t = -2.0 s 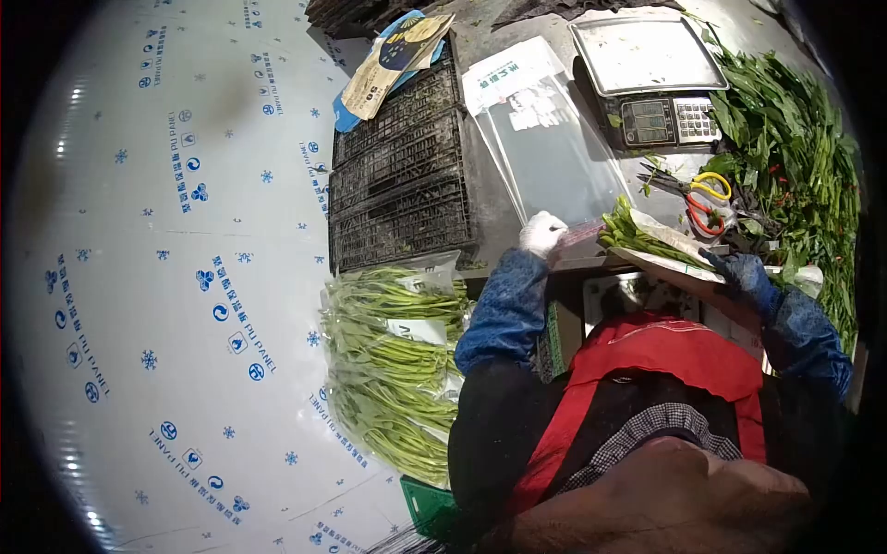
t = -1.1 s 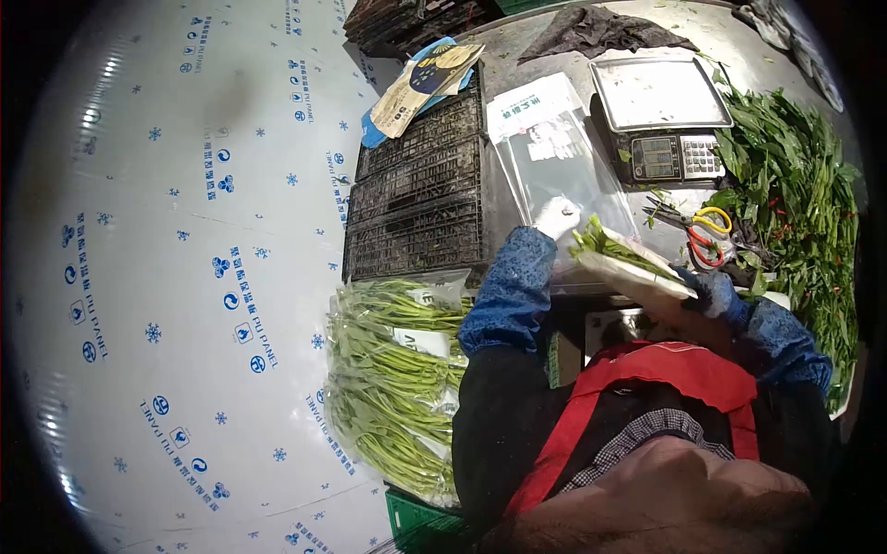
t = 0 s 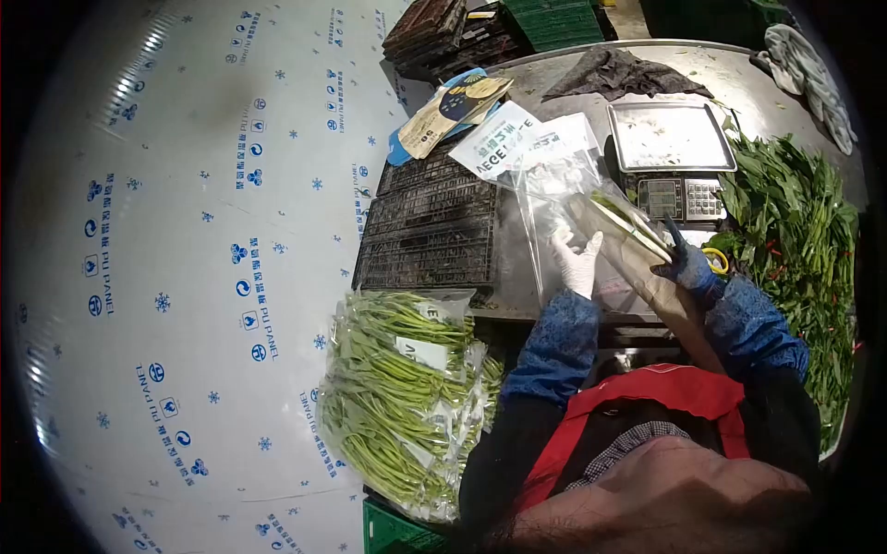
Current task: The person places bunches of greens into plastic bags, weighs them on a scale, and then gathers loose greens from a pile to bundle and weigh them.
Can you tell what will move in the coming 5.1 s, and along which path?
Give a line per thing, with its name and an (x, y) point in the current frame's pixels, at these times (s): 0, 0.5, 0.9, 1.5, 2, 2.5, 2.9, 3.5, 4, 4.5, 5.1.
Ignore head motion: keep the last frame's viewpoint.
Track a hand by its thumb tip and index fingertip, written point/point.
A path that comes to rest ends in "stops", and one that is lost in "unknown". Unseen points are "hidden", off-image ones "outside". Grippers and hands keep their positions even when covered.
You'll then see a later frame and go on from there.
clear printed plastic bag: (552, 191) (591, 217) (577, 222) (574, 224) (569, 220) (591, 198) (603, 186) (612, 181) (578, 196) (480, 154) (576, 280)
white printed wrapping sheet: (640, 270) (623, 250) (603, 252) (603, 271) (573, 262) (568, 38) (644, 282) stops
bunch of leafy greens: (626, 226) (617, 208) (606, 271) hidden hidden (588, 195) (606, 189) (609, 191) (577, 196) (471, 134) (573, 277)
left hand: (598, 238)/(566, 223) (619, 264)/(599, 246) (573, 223)/(596, 211) (513, 158)/(525, 172) (484, 132)/(495, 135) (518, 144)/(518, 141) (580, 134)/(549, 105) (563, 109)/(580, 126) (484, 124)/(521, 113) (287, 109)/(319, 94) (582, 352)/(585, 358)
right hand: (654, 269)/(669, 215) (626, 240)/(646, 194) (616, 179)/(607, 191) (607, 101)/(597, 82) (569, 63)/(565, 58) (661, 48)/(650, 44) (634, 77)/(610, 60) (748, 89)/(742, 73) (689, 116)/(668, 93) outside/(476, 2) (641, 302)/(645, 302)

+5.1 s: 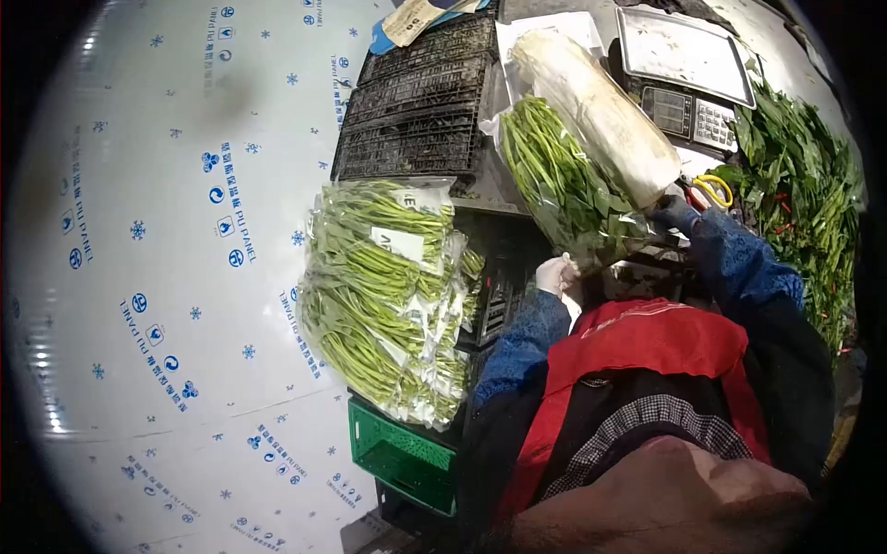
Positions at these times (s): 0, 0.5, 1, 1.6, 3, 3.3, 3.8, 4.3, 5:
clear printed plastic bag: (568, 180) (559, 171) (411, 162) (386, 213) (386, 213) (386, 213) (386, 213) (386, 213) hidden
white printed wrapping sheet: (603, 114) (603, 114) (603, 114) (563, 92) (674, 119) stops
bunch of leafy greens: (565, 177) (559, 171) (408, 156) (384, 215) (384, 215) (384, 215) (384, 215) (384, 215) hidden
left hand: (567, 255)/(569, 262) (516, 214)/(488, 196) (348, 203)/(339, 195) (456, 168)/(432, 155) (781, 179)/(781, 142) (826, 206)/(826, 178) (851, 201)/(842, 180) unknown
right hand: (636, 213)/(640, 214) (572, 191)/(578, 194) (525, 73)/(508, 70) (607, 146)/(613, 118) (844, 238)/(844, 236) (847, 239)/(849, 232) (847, 242)/(856, 235) unknown

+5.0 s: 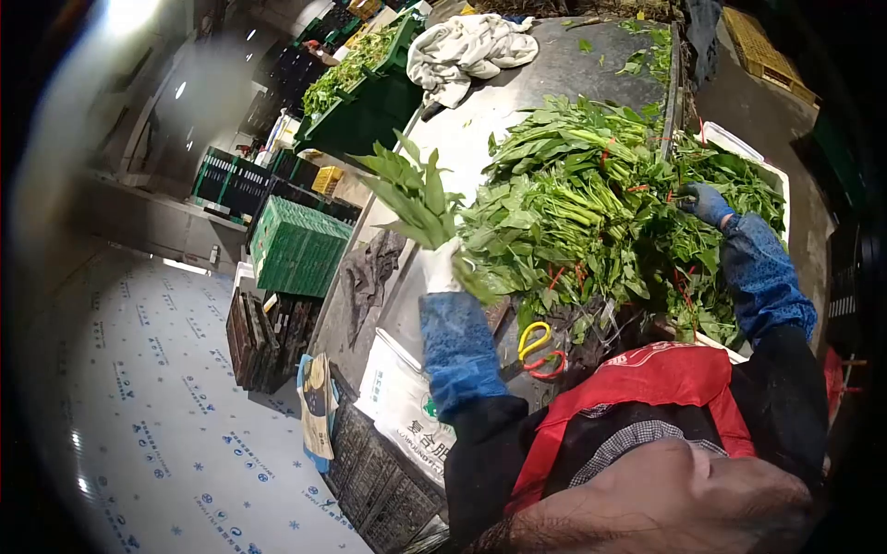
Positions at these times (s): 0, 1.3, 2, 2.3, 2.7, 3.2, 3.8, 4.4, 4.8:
small bunch of leafy greens: (430, 215) (428, 290) stops
bunch of long-stemmed greens: (568, 136) (555, 122) (553, 111) (546, 110) (569, 164) (566, 180) (568, 187) (556, 175) (586, 132)
left hand: (458, 237)/(453, 228) (588, 179)/(586, 156) (595, 171)/(590, 159) (551, 141)/(553, 130) (531, 161)/(552, 133) (574, 154)/(591, 139) (526, 159)/(535, 144) (526, 155)/(536, 140) (608, 124)/(610, 123)
right hand: (679, 209)/(678, 190) (597, 145)/(590, 116) (603, 106)/(593, 88) (638, 147)/(628, 109) (659, 213)/(644, 161) (643, 209)/(632, 144) (672, 243)/(665, 225) (677, 218)/(676, 190) (614, 180)/(620, 140)

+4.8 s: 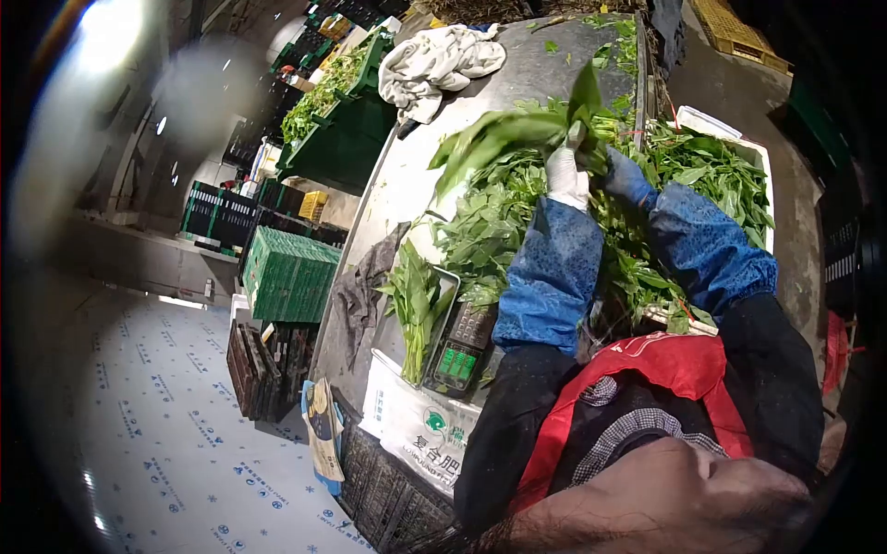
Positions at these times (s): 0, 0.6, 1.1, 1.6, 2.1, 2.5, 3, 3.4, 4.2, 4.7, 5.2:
bunch of long-stemmed greens: (547, 138) (558, 161) (524, 166) (515, 184) (503, 200) (510, 194) (510, 204) (515, 202) (504, 193) (496, 204) (496, 220)
left hand: (572, 126)/(575, 125) (578, 177)/(589, 169) (548, 177)/(543, 157) (547, 187)/(546, 174) (523, 194)/(521, 181) (542, 192)/(542, 177) (539, 203)/(526, 180) (552, 202)/(550, 187) (521, 190)/(521, 182) (496, 201)/(502, 189) (485, 211)/(490, 199)
right hand: (585, 180)/(587, 139) (602, 230)/(582, 210) (624, 184)/(625, 180) (634, 209)/(628, 186) (663, 196)/(663, 186) (617, 215)/(617, 204) (628, 181)/(619, 172) (655, 198)/(661, 197) (625, 201)/(618, 188) (609, 198)/(607, 194) (605, 208)/(593, 192)

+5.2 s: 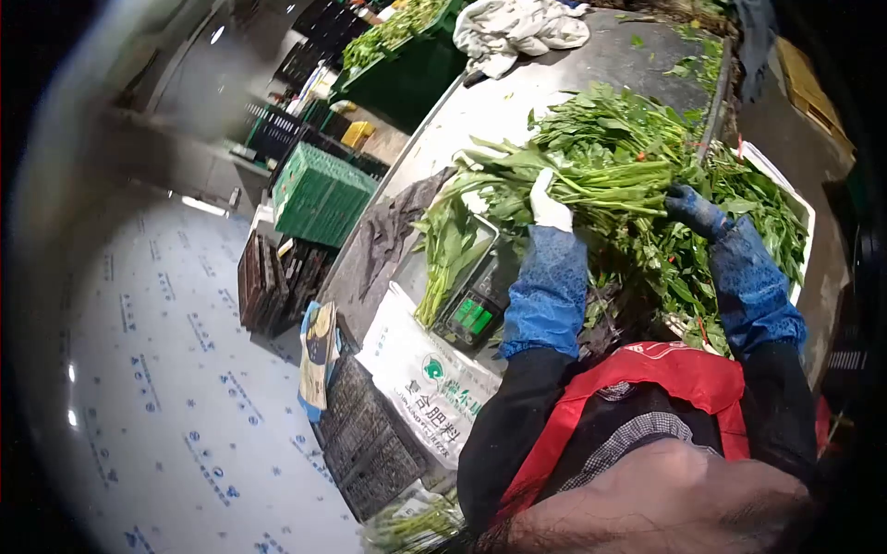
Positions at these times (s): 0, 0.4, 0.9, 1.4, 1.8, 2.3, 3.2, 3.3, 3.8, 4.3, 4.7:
bunch of long-stemmed greens: (554, 183) (416, 203) (461, 231) (451, 246) stops
bunch of broad-leaved greens: (603, 125) (603, 125) (603, 125) (594, 100) (595, 83) (588, 59) (640, 142) (648, 147) (651, 146) (657, 145) (627, 158)
left hand: (547, 171)/(554, 160) (422, 201)/(423, 191) (461, 256)/(414, 239) (496, 205)/(473, 175) (614, 171)/(616, 152) (638, 170)/(637, 165) (586, 160)/(613, 147) (582, 163)/(612, 145) (612, 151)/(633, 145) (618, 150)/(634, 145) (587, 145)/(606, 136)
right hand: (662, 202)/(652, 185) (696, 210)/(698, 205) (643, 172)/(657, 139) (649, 174)/(656, 152) (649, 144)/(650, 133) (651, 121)/(642, 95) (682, 219)/(669, 174) (681, 233)/(666, 187) (672, 225)/(677, 155) (654, 206)/(653, 178) (704, 232)/(704, 219)

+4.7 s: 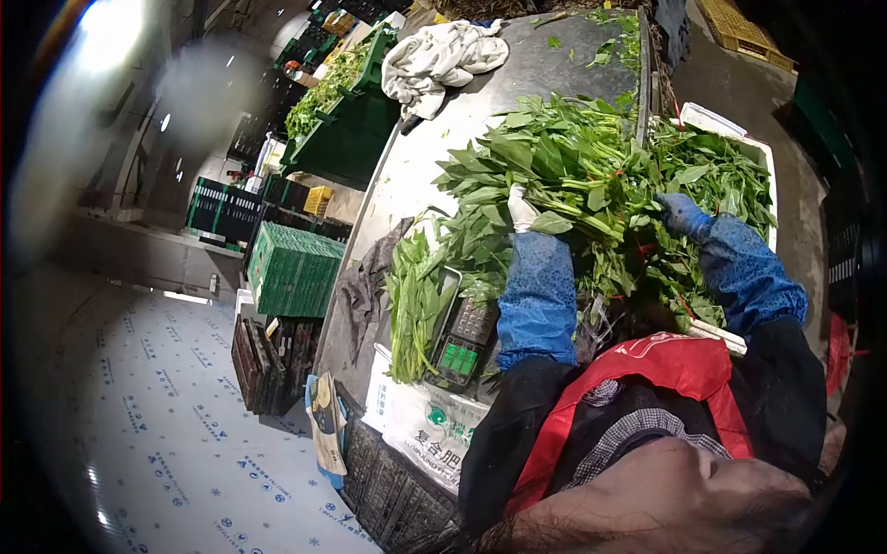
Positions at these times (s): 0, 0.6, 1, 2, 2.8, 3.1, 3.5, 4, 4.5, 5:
bunch of broad-leaved greens: (534, 194) (561, 174) (538, 187) (547, 173) (529, 174) (519, 186) (505, 188) (569, 117) (534, 180) (521, 175)
left hand: (517, 172)/(534, 157) (537, 173)/(554, 153) (511, 176)/(527, 158) (540, 181)/(557, 170) (535, 176)/(550, 162) (520, 182)/(539, 165) (505, 173)/(520, 158) (560, 152)/(561, 140) (554, 197)/(562, 188) (541, 176)/(557, 167)
right hand: (659, 216)/(655, 203) (613, 169)/(619, 162) (650, 201)/(612, 155) (635, 210)/(618, 196) (621, 204)/(622, 189) (637, 192)/(641, 178) (648, 211)/(647, 161) (614, 180)/(597, 151) (589, 217)/(575, 208) (601, 172)/(599, 170)

